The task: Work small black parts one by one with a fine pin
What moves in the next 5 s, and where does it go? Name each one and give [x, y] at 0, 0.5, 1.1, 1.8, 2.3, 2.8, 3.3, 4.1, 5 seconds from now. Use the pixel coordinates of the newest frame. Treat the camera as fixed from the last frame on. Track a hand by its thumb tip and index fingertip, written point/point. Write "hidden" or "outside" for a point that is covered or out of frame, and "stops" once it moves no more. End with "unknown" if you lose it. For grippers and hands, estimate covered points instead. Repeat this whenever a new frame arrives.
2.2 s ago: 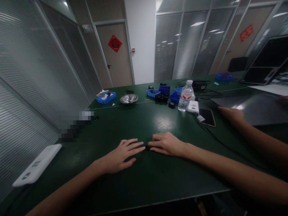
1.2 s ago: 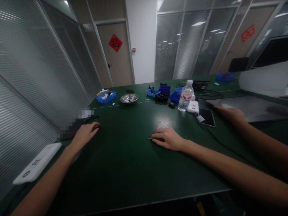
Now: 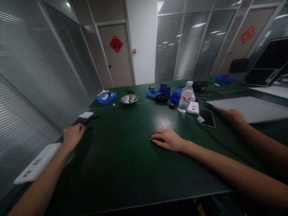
left hand: [84, 128]/[84, 129] [86, 125]/[87, 125] [90, 127]/[88, 127] [89, 128]/[88, 128] [90, 129]/[91, 130] [90, 129]/[92, 128] [91, 128]/[92, 129] [91, 128]/[91, 129] [93, 128]/[93, 127]

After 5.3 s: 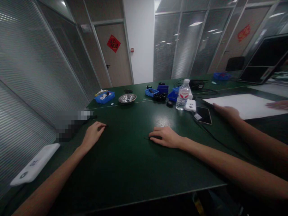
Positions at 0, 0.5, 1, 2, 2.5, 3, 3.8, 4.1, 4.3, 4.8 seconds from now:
small black part: [105, 126] [143, 140] stops
left hand: [105, 128]/[106, 126] [144, 143]/[146, 140] [142, 143]/[142, 141] [141, 143]/[143, 142] [141, 143]/[143, 143] [142, 143]/[143, 144] [141, 143]/[146, 141] stops
right hand: [152, 140]/[149, 137] [153, 138]/[151, 136] [154, 140]/[153, 138] [154, 141]/[153, 139] [153, 142]/[153, 142] [152, 142]/[152, 142] [152, 143]/[151, 142] [152, 143]/[152, 142] [152, 140]/[151, 140] [151, 137]/[151, 137]

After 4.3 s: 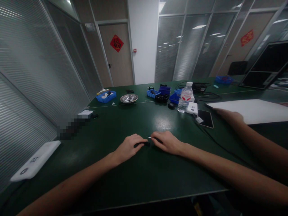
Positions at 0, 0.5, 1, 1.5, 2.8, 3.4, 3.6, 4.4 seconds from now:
small black part: [147, 143] [147, 142] [147, 141] [145, 143] [136, 135] [88, 127] stops
left hand: [144, 146]/[149, 142] [143, 145]/[148, 140] [144, 144]/[148, 141] [142, 141]/[145, 140] [134, 139]/[138, 134] [87, 129]/[88, 126] [83, 129]/[85, 125] [79, 127]/[79, 127]

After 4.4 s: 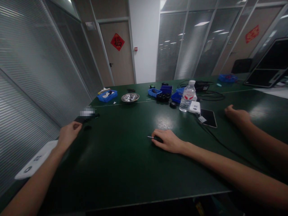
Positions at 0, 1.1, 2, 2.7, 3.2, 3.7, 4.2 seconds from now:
left hand: [81, 126]/[80, 126] [84, 126]/[83, 124] [85, 126]/[85, 125] [87, 127]/[86, 126] stops

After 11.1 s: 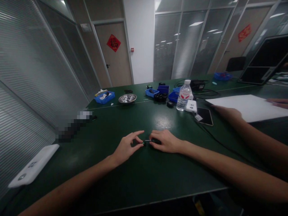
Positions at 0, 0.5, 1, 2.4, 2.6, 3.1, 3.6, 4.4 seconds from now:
left hand: [142, 146]/[145, 132] [143, 146]/[145, 133] [143, 146]/[143, 144] [143, 147]/[146, 145] [143, 147]/[146, 146] [143, 145]/[145, 143] [142, 146]/[145, 143] [144, 148]/[147, 140]

